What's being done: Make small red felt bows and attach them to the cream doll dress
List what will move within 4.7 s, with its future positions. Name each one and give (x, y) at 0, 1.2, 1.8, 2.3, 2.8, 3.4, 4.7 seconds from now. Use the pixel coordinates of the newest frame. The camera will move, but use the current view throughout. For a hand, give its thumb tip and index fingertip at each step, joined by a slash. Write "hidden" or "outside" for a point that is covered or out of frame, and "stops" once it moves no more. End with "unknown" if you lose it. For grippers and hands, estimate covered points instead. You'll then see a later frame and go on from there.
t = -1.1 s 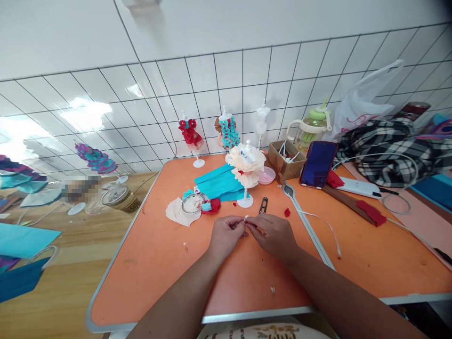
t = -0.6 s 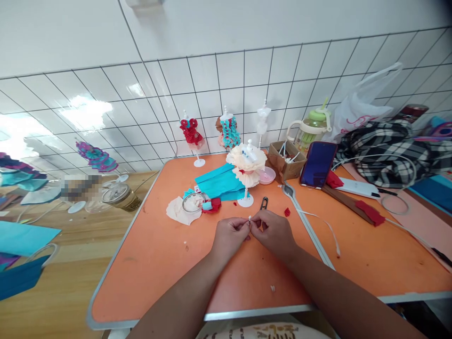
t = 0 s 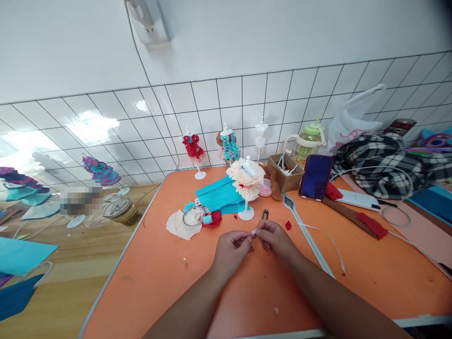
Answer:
small red felt bow: (253, 235) (255, 243) (261, 245) (258, 241) (256, 239) (257, 239) (247, 228)
left hand: (251, 239)/(256, 238) (255, 242)/(258, 245) (257, 245)/(263, 248) (254, 243)/(260, 245) (252, 240)/(257, 242) (253, 240)/(259, 241) (248, 231)/(253, 225)
right hand: (255, 230)/(258, 234) (267, 219)/(269, 221) (291, 164)/(284, 161) (291, 168)/(283, 169) (288, 165)/(283, 163) (292, 159)/(285, 157) (251, 225)/(247, 225)

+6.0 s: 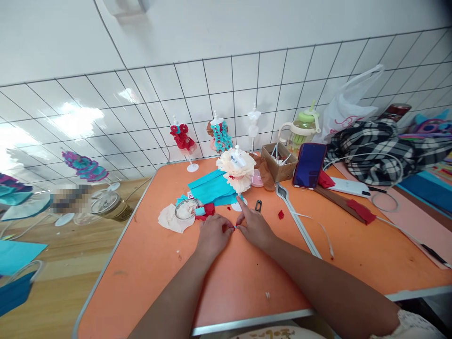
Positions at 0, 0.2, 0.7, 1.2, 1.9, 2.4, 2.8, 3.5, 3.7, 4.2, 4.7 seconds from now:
left hand: (232, 228)/(232, 228) (234, 225)/(232, 221) (236, 226)/(234, 230) (237, 231)/(239, 234) (234, 222)/(233, 226) (233, 224)/(234, 228) (236, 228)/(238, 231) (232, 223)/(235, 224) (233, 224)/(235, 219) (231, 225)/(236, 225) (228, 225)/(233, 224)
right hand: (240, 226)/(236, 198) (241, 225)/(240, 196) (236, 227)/(240, 201) (239, 234)/(239, 204) (242, 225)/(238, 210) (242, 224)/(236, 225) (242, 226)/(238, 228) (241, 224)/(237, 216) (240, 224)/(237, 213) (241, 223)/(238, 224) (238, 227)/(235, 224)

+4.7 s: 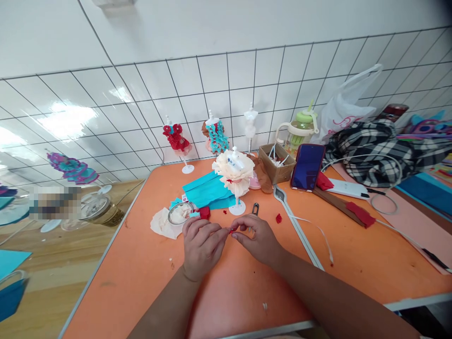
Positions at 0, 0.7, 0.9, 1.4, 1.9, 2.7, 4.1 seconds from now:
small red felt bow: (232, 230) (232, 231) (234, 231) (235, 225) (230, 225) (234, 226) (234, 186)
left hand: (223, 232)/(229, 231) (223, 234)/(228, 234) (224, 234)/(229, 234) (231, 227)/(231, 228) (238, 229)/(238, 231) (235, 230)/(235, 232) (242, 198)/(239, 192)
right hand: (234, 233)/(231, 231) (235, 234)/(235, 221) (237, 232)/(236, 224) (238, 224)/(238, 226) (237, 224)/(238, 227) (239, 225)/(239, 225) (243, 185)/(239, 185)

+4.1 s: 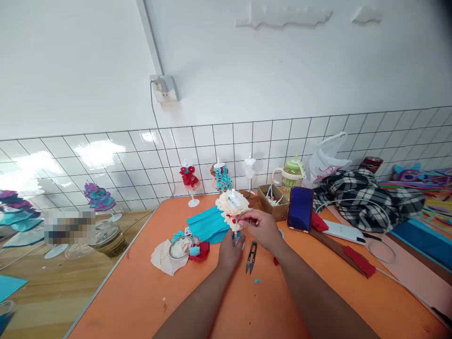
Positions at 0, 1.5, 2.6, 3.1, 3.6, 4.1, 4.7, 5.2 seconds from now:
red felt scrap: (360, 262) (360, 262) (360, 262) (350, 256) hidden hidden (193, 257) (194, 266)
left hand: (243, 234)/(240, 228) (240, 240)/(244, 242) (218, 251)/(225, 235) (208, 260)/(219, 257) (210, 260)/(219, 258) (189, 264)/(197, 250) (182, 255)/(188, 252) (187, 262)/(194, 260)
right hand: (242, 220)/(239, 220) (239, 219)/(241, 219) (299, 270)/(300, 273) (352, 266)/(355, 266) unknown

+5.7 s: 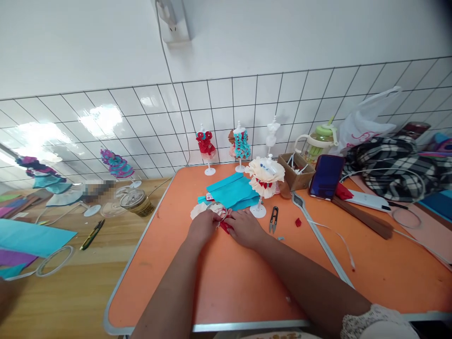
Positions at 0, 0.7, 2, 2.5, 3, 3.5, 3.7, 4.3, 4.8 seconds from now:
long white tape strip: (340, 235) (340, 235) (271, 246) (268, 244) (317, 226) (312, 219) (312, 219) (348, 228) (345, 223)
short white tape piece: hidden hidden hidden (261, 243) (251, 222) (258, 230) (259, 234) (255, 231) (255, 222)
left hand: (218, 222)/(223, 222) (238, 219)/(243, 216) (262, 247)/(267, 250) (260, 245)/(263, 250) (254, 226)/(259, 223) (260, 235)/(265, 232) (261, 236)/(265, 234) (258, 234)/(262, 231) (242, 217)/(260, 219)
right hand: (228, 228)/(226, 222) (350, 238)/(351, 232) (270, 253)/(259, 238) (266, 243)/(267, 247) (312, 223)/(307, 224) (308, 220)/(308, 213) (308, 219)/(310, 214) (301, 205)/(294, 207) (297, 177)/(290, 173)

